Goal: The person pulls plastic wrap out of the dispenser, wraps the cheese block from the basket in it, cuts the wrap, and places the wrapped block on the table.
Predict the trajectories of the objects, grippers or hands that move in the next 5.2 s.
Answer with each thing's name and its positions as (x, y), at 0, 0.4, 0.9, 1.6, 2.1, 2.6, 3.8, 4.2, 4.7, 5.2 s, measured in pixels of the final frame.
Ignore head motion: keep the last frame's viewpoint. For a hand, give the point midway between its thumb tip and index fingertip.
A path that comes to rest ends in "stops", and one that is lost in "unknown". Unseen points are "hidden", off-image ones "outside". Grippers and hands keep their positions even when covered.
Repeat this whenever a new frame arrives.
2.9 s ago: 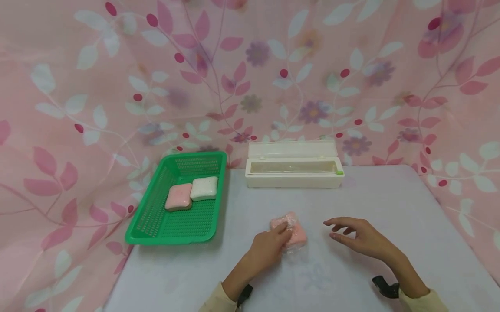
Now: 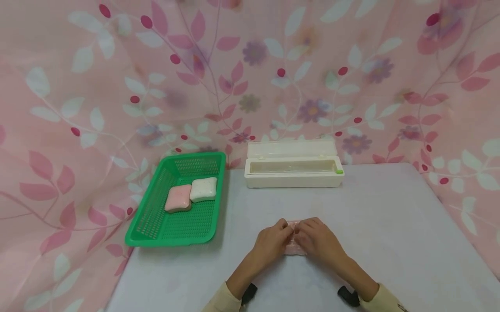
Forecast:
pink block wrapped in plastic: (294, 237) (292, 237) (293, 237) (295, 241) (296, 247) (296, 245) (312, 235) (366, 213) (383, 213) (387, 213)
left hand: (287, 238) (287, 245) (282, 247) (282, 230) (286, 235) (287, 249) (276, 239) (269, 237) (266, 235) (261, 197)
right hand: (294, 238) (297, 242) (299, 249) (302, 230) (301, 231) (298, 249) (309, 234) (365, 215) (384, 216) (352, 181)

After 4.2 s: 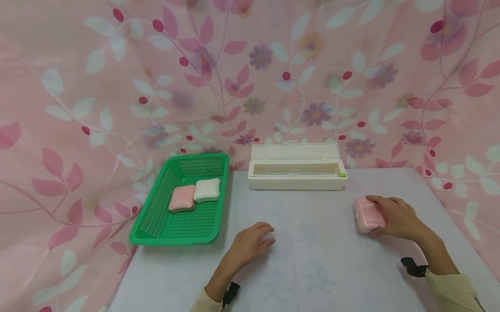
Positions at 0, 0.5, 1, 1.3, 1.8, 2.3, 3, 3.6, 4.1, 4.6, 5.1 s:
pink block wrapped in plastic: (370, 215) (385, 214) (381, 206) stops
clear plastic wrap sheet: hidden hidden hidden (299, 173) (298, 169) (299, 168) (294, 165) (296, 163) (296, 160) (296, 154) (296, 144)
left hand: (272, 238) (269, 236) (264, 198) (261, 172) (264, 170) (266, 162) (262, 155) (259, 156) (260, 153) (259, 144) (252, 126)
right hand: (368, 218) (387, 219) (355, 184) (337, 170) (328, 163) (329, 167) (321, 163) (333, 157) (330, 151) (332, 141) (342, 119)

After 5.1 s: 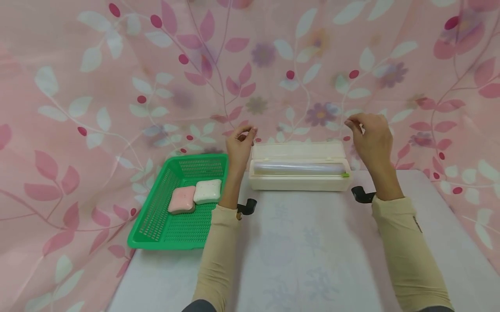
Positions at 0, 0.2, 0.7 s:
clear plastic wrap sheet: (300, 146) (301, 141) (305, 129)
left hand: (254, 127) (250, 118) (244, 94)
right hand: (348, 121) (355, 110) (375, 80)

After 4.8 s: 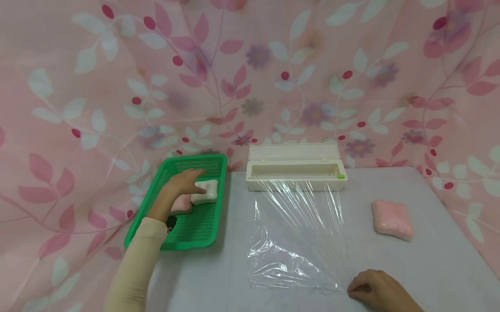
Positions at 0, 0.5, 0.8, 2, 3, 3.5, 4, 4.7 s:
white cheese block: (205, 191) (206, 191) (206, 191) (257, 198) (298, 231) stops
left hand: (203, 183) (204, 191) (203, 189) (249, 202) (292, 233) (293, 235) (282, 241) (257, 284)

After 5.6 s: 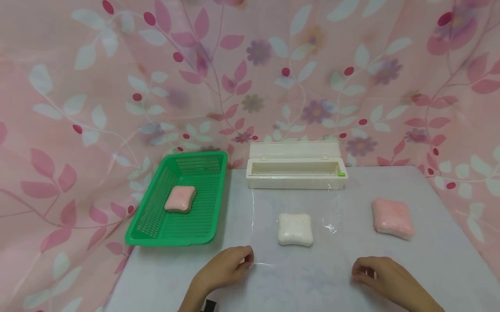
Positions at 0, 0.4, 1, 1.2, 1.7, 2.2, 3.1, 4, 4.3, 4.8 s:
white cheese block: (295, 229) (295, 229) (295, 229) (295, 229) (295, 229) (297, 226) (294, 201) (295, 195) stops
clear plastic wrap sheet: (298, 228) (299, 220) (299, 220) (299, 218) (299, 218) (297, 218) (295, 198) (295, 193) (300, 193) (303, 194)
left hand: (248, 266) (253, 243) (255, 213) (256, 217) (259, 221) (282, 229) (278, 196) (277, 187) (282, 184) (292, 184)
right hand: (353, 282) (355, 253) (341, 216) (338, 217) (336, 222) (312, 228) (308, 204) (311, 194) (323, 189) (339, 174)

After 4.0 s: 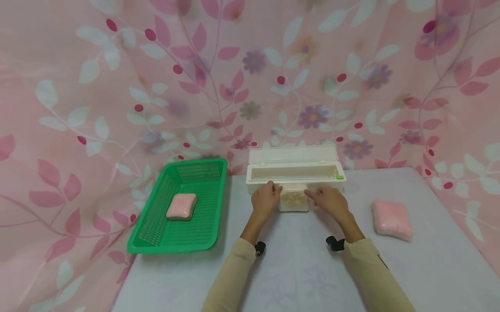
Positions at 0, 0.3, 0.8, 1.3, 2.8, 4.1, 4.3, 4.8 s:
small green slide cutter: (340, 177) (340, 177) (340, 177) (340, 177) (337, 176) (262, 178) (253, 179) (249, 179)
left hand: (276, 191) (281, 188) (291, 187) (293, 187) (342, 177) unknown
right hand: (310, 197) (321, 191) (336, 177) stops

